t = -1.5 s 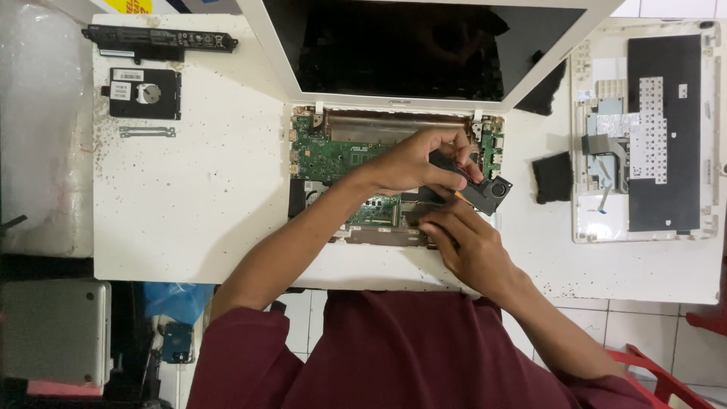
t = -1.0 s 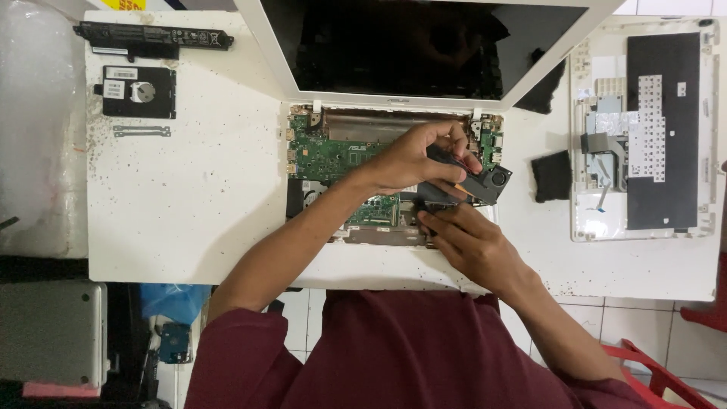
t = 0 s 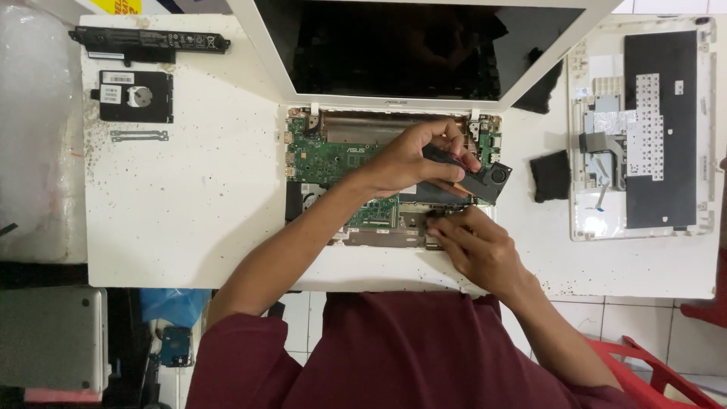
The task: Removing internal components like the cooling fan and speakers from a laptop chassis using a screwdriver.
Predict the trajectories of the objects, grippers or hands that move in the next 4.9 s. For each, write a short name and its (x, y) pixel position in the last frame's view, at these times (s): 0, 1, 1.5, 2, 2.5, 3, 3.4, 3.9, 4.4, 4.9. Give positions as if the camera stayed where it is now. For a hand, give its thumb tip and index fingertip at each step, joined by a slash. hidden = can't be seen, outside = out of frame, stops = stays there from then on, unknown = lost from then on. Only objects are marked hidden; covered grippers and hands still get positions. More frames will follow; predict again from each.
black laptop speaker module: (471, 178) (471, 177) (471, 178) (471, 179) (469, 179) (472, 180) (467, 186) (482, 205) (480, 195) (479, 195)
small black brush: (436, 216) (445, 212) (438, 211) (424, 219) (412, 223) (450, 213) (454, 222) (456, 235) (443, 219) (421, 214)
left hand: (465, 175)/(459, 157) (465, 174)/(460, 155) (465, 174)/(459, 155) (465, 175)/(459, 156) (464, 175)/(456, 156) (467, 177)/(462, 158) (462, 181)/(458, 160) (477, 200)/(471, 178) (476, 191)/(464, 171) (478, 191)/(464, 173)
right hand: (433, 231)/(433, 226) (442, 217)/(440, 219) (439, 219)/(437, 217) (426, 229)/(423, 224) (411, 227)/(408, 222) (444, 219)/(443, 219) (446, 233)/(441, 232) (446, 256)/(433, 245) (444, 230)/(442, 233) (412, 230)/(412, 225)

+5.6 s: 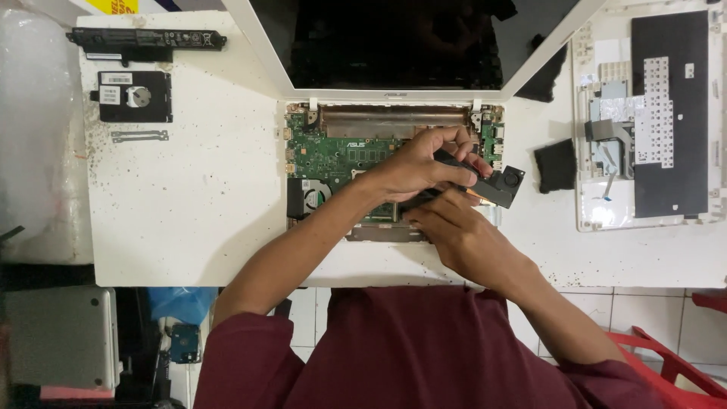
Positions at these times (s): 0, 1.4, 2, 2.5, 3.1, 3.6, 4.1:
black laptop speaker module: (480, 185) (482, 191) (478, 181) (475, 177) (473, 170) (479, 169) (476, 174)
black square cleaning pad: (556, 166) (556, 166) (556, 166) (560, 163) (383, 271) (544, 308) (409, 274)
small black brush: (416, 201) (434, 228) hidden hidden hidden hidden hidden
left hand: (476, 175)/(460, 158) (479, 185)/(464, 167) (471, 179)/(450, 155) (467, 178)/(446, 154) (462, 169)/(440, 147) (471, 165)/(446, 146) (468, 171)/(445, 150)
right hand: (416, 222)/(405, 214) (425, 251)/(417, 245) (570, 226)/(552, 228) (562, 177)/(571, 154) (408, 271)/(378, 268) (595, 342)/(538, 304) (423, 278)/(402, 273)

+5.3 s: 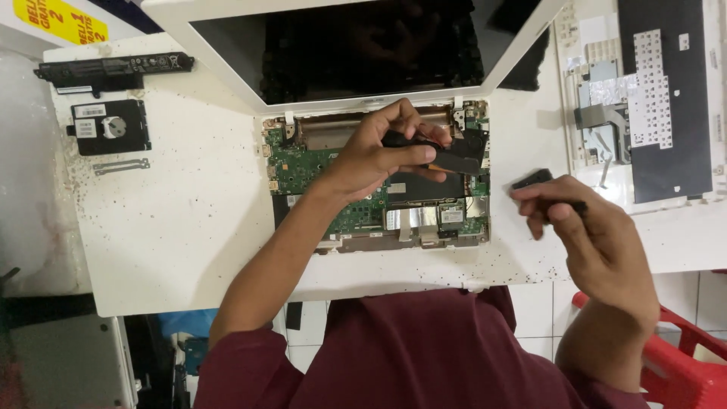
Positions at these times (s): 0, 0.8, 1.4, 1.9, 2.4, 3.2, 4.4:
black laptop speaker module: (443, 156) (448, 155) (435, 156) (419, 156) stops
black square cleaning pad: (532, 185) (545, 189) (555, 191) stops
small black brush: (563, 208) (513, 147) (539, 102) (458, 160) (463, 136) (465, 138) (463, 128)
left hand: (431, 155)/(407, 139) (420, 133)/(428, 120) (428, 164)/(441, 146) (419, 176)/(409, 171) (416, 162)/(407, 161) (420, 168)/(408, 167) (414, 168)/(403, 170)
right hand: (554, 211)/(516, 195) (493, 150)/(490, 166) (549, 89)/(495, 102) (435, 165)/(436, 154) (465, 140)/(447, 130) (458, 145)/(455, 142) (453, 150)/(451, 132)

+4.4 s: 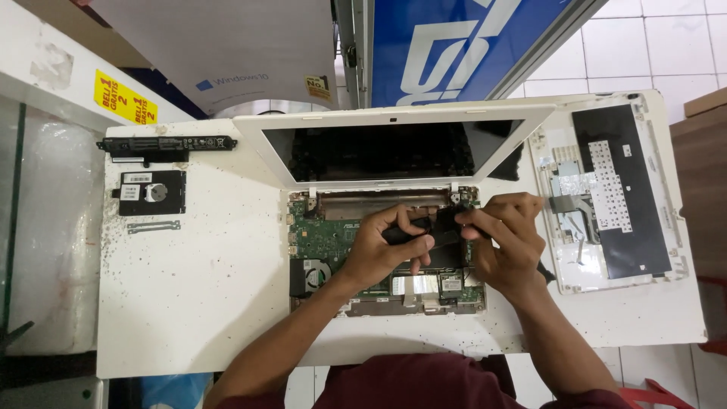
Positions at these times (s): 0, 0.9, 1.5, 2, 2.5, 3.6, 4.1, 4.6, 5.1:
small black brush: (468, 217) (457, 232) (453, 221) (459, 224) (457, 227) (453, 222) (472, 217) (475, 209) (474, 204)
right hand: (462, 233)/(459, 219) (451, 240)/(446, 233) (452, 226)/(447, 225) (466, 228)/(444, 225) (462, 225)/(449, 224) (453, 223)/(441, 222) (476, 216)/(459, 216) (484, 206)/(465, 205) (486, 197)/(470, 201)

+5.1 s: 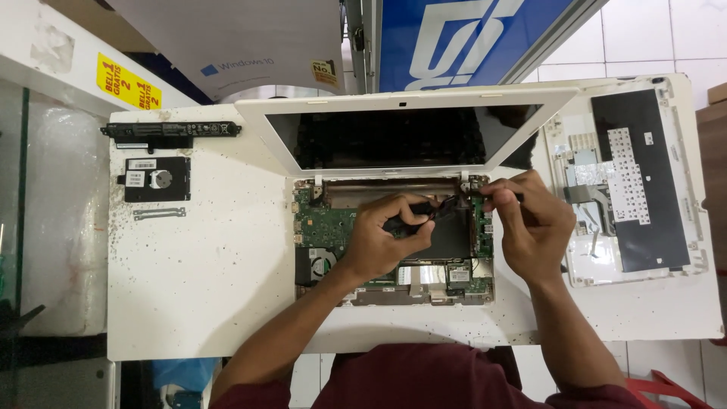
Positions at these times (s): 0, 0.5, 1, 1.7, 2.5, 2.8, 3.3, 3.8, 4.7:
black laptop speaker module: (429, 214) (433, 209) (430, 201) (429, 210) (413, 221) stops
small black brush: (485, 194) (489, 199) (468, 212) (461, 233) (477, 217) (475, 212) (484, 205) (478, 195) (471, 213)
left hand: (433, 222)/(419, 225) (429, 223)/(421, 227) (432, 211)/(423, 217) (436, 231)/(424, 219) (444, 238)/(418, 196) (443, 235)/(419, 202) (446, 232)/(424, 204) stops
right hand: (497, 187)/(480, 190) (498, 195)/(482, 196) (477, 212)/(460, 211) (475, 231)/(453, 234) (485, 225)/(478, 215) (481, 213)/(473, 210) (487, 201)/(477, 205) (478, 198)/(476, 201) (473, 206)/(467, 212)

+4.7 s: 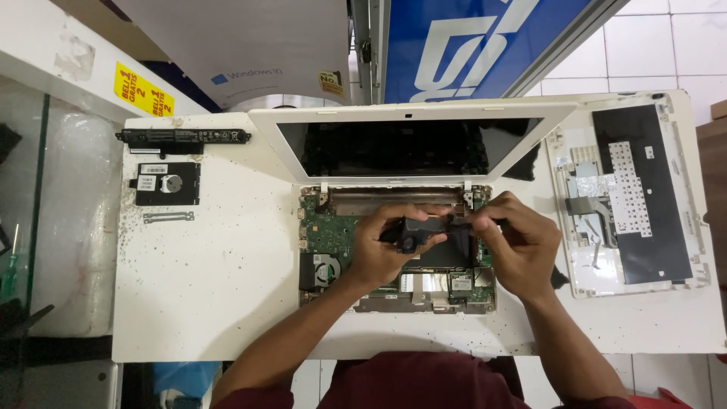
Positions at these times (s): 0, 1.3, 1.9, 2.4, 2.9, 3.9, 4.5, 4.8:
small black brush: (473, 223) (465, 225) (464, 228) (469, 227) (476, 218) (462, 231) (463, 241) (455, 243)
left hand: (447, 239)/(430, 213) (446, 234)/(424, 208) (441, 235)/(425, 190) (451, 246)/(442, 189) (453, 256)/(450, 200) stops
right hand: (475, 216)/(468, 222) (469, 218)/(463, 222) (462, 226)/(460, 221) (483, 231)/(462, 227) (484, 222)/(470, 218) (460, 234)/(450, 227) (461, 242)/(451, 240) (450, 248)/(441, 240)

